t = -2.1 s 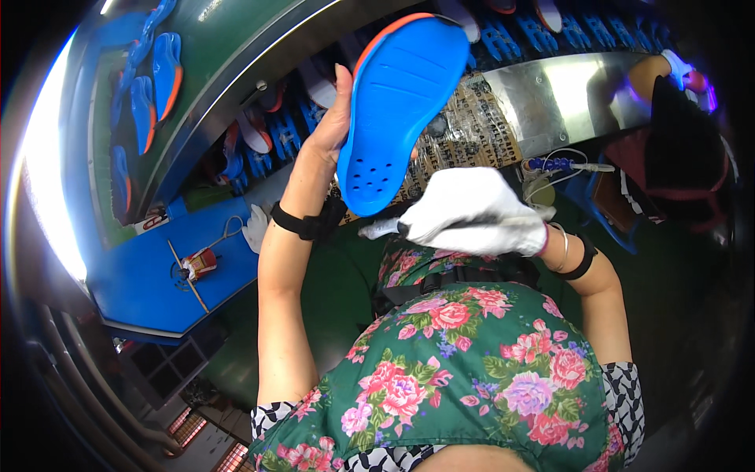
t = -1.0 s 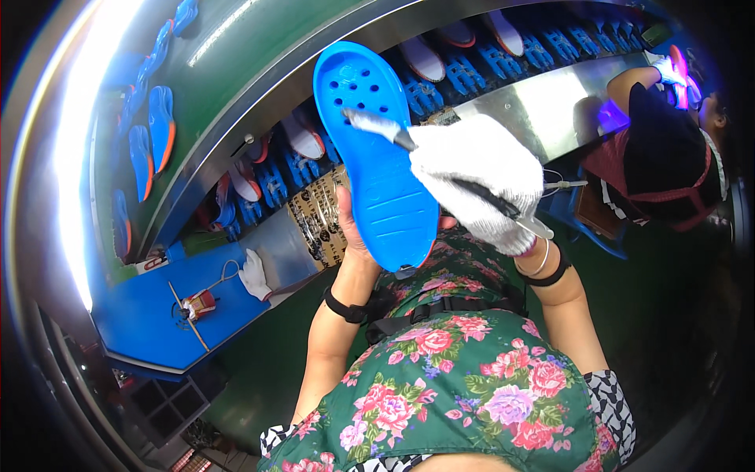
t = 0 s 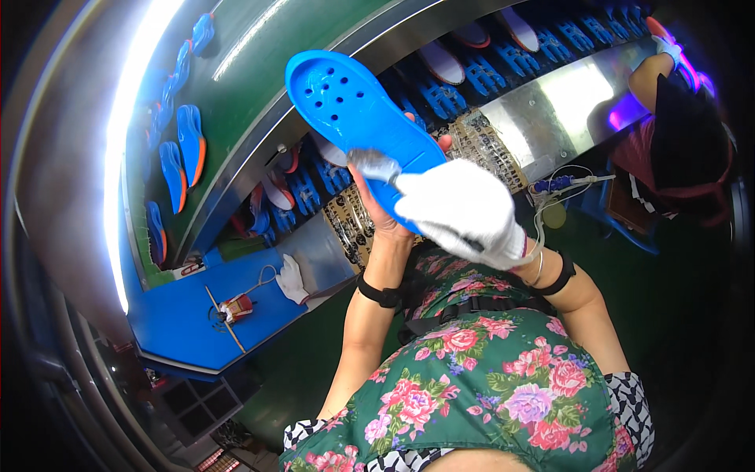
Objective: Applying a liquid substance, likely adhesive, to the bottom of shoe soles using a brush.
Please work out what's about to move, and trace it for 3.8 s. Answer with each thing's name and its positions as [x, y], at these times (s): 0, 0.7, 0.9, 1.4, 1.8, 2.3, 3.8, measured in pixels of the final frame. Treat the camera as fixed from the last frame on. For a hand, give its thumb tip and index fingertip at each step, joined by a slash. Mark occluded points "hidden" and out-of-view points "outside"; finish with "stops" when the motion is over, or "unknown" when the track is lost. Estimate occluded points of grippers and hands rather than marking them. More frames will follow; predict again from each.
blue shoe sole with orange rim: [372, 136] [356, 132] [366, 122] [387, 127] [382, 125] [342, 158] [203, 119]
black-handled glue brush with tube: [415, 186] [423, 230] [427, 213] [427, 249] [430, 226] [433, 176] [498, 175]
left hand: [340, 167]/[398, 118] [315, 164]/[394, 111] [318, 160]/[389, 114] [324, 152]/[407, 126] [322, 148]/[402, 121] [282, 205]/[353, 142] [324, 146]/[281, 131]
right hand: [425, 216]/[412, 202] [429, 250]/[419, 242] [436, 230]/[430, 223] [439, 267]/[426, 263] [441, 239]/[438, 231] [447, 188]/[438, 173] [505, 178]/[497, 163]

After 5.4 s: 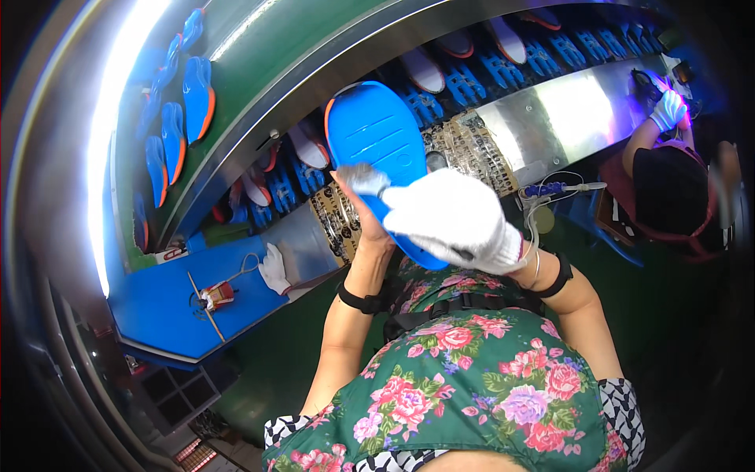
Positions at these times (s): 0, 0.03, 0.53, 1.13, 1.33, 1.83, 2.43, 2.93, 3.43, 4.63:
blue shoe sole with orange rim: [385, 168] [383, 167] [361, 163] [350, 157] [357, 152] [386, 154] [401, 158] [424, 180] [411, 158] [376, 128]
black-handled glue brush with tube: [403, 202] [401, 209] [424, 202] [434, 227] [432, 238] [428, 261] [449, 208] [468, 194] [456, 151] [434, 170]
left hand: [324, 181]/[388, 143] [319, 182]/[392, 145] [304, 175]/[397, 154] [295, 170]/[373, 140] [294, 165]/[376, 131] [319, 133]/[415, 127] [348, 133]/[426, 136] [389, 170]/[435, 170] [350, 181]/[431, 146] [342, 148]/[414, 116]
right hand: [415, 224]/[399, 214] [407, 236]/[392, 229] [429, 226]/[423, 216] [434, 236]/[432, 232] [432, 257]/[423, 249] [440, 279]/[427, 268] [457, 217]/[451, 201] [470, 204]/[470, 193] [464, 180]/[460, 158] [441, 194]/[437, 177]

